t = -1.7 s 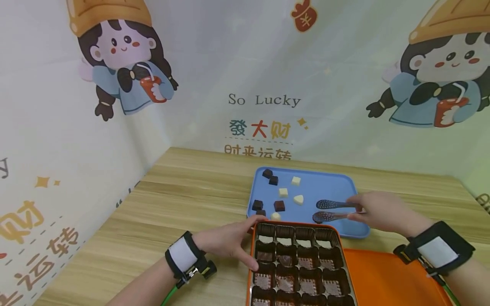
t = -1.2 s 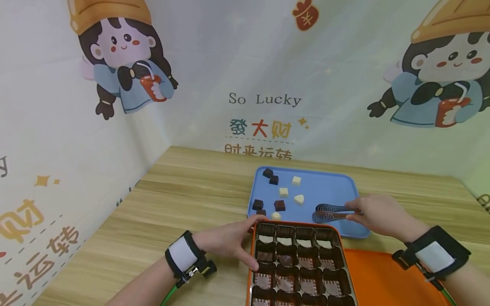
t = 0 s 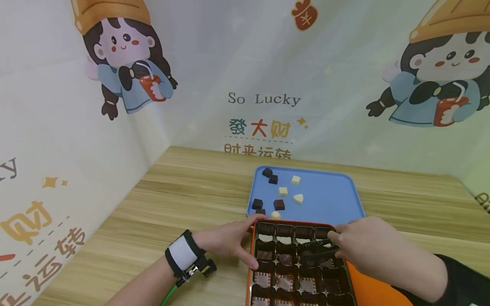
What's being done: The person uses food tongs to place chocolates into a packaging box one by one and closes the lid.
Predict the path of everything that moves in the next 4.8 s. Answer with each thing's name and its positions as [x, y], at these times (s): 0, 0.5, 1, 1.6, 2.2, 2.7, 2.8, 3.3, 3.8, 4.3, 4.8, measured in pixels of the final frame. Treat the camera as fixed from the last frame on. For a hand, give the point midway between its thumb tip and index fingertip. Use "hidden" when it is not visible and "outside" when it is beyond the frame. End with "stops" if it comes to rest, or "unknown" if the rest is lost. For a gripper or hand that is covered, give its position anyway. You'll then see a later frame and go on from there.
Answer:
metal food tongs: [325, 250] [314, 254] [328, 226] [299, 192] [296, 196] [314, 200] [328, 204] [364, 250] [352, 252] [337, 253] [342, 236]
square brown chocolate: [279, 204] [279, 204] [279, 204] [279, 204] [278, 205] [291, 205] [300, 208] [331, 248] [325, 254] [322, 256] [324, 262]
right hand: [324, 245] [319, 243] [322, 224] [297, 190] [294, 193] [312, 198] [323, 204] [364, 249] [352, 252] [335, 248] [339, 232]

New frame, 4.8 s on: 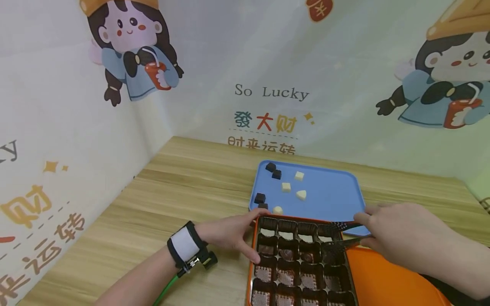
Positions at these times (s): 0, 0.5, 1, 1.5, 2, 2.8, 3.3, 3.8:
metal food tongs: [348, 235] [313, 201] [298, 205] [302, 203] [318, 204] [278, 264] [268, 267] [300, 229]
round white chocolate: [278, 210] [278, 210] [278, 210] [279, 208] [287, 206] [263, 270] [261, 272] [263, 275]
right hand: [345, 231] [310, 201] [294, 202] [298, 202] [313, 205] [284, 253] [277, 254] [299, 225]

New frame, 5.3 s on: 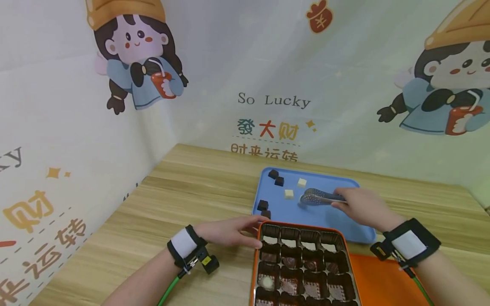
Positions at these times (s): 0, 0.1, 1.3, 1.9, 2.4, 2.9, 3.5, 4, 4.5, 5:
metal food tongs: [327, 198] [330, 199] [303, 276] [295, 279] [320, 205] [307, 190] [309, 194] [328, 206] [354, 271] [337, 282]
triangular white chocolate: [304, 200] [305, 199] [287, 280] [288, 283] [290, 287] stops
square white chocolate: [289, 194] [289, 194] [289, 194] [289, 194] [289, 194] [289, 194] [289, 195] [298, 204] [318, 272] [314, 284]
right hand: [320, 200] [322, 199] [306, 265] [306, 268] [313, 204] [302, 187] [303, 191] [321, 204] [349, 265] [335, 276]

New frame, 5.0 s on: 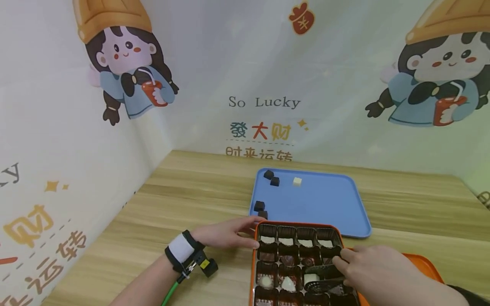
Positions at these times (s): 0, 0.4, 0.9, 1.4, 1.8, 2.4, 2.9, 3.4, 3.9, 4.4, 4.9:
metal food tongs: [332, 277] [320, 281] [335, 246] [322, 182] [314, 178] [316, 181] [344, 209] [375, 265] [365, 275] [348, 279] [354, 269]
square white chocolate: [297, 181] [297, 181] [297, 181] [297, 181] [297, 181] [296, 182] [315, 205] [337, 262] [337, 278] [335, 282] [336, 286]
right hand: [330, 271] [327, 265] [328, 240] [315, 183] [308, 178] [310, 181] [339, 209] [370, 263] [363, 276] [349, 268] [354, 263]

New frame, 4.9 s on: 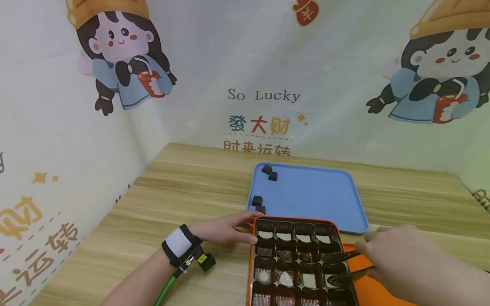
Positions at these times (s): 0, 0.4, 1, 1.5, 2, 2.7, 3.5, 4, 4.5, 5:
metal food tongs: [351, 265] [325, 209] [285, 200] [278, 205] [279, 204] [310, 234] [275, 295] [263, 295] [294, 223] [288, 187]
square dark chocolate: [260, 209] [260, 209] [260, 209] [260, 209] [260, 210] [274, 231] [259, 296] [260, 298] [261, 300] hidden
right hand: [351, 260] [322, 209] [284, 198] [277, 201] [279, 202] [306, 233] [277, 290] [276, 285] [289, 219] [284, 186]

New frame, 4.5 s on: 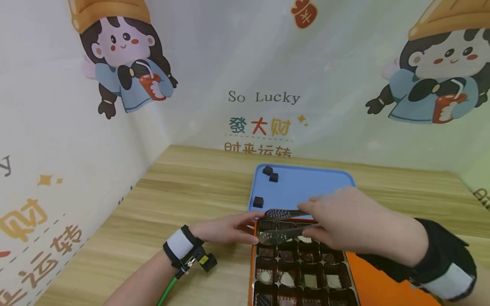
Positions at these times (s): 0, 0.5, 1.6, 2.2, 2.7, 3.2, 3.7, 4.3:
metal food tongs: [296, 224] [289, 188] [280, 192] [309, 195] [295, 193] [287, 189] [285, 188] [296, 198]
square dark chocolate: [258, 202] [258, 202] [255, 198] [288, 203] [279, 203] [270, 199] [272, 197] [275, 203]
right hand: [290, 220] [285, 187] [277, 192] [306, 194] [293, 191] [286, 186] [282, 182] [292, 197]

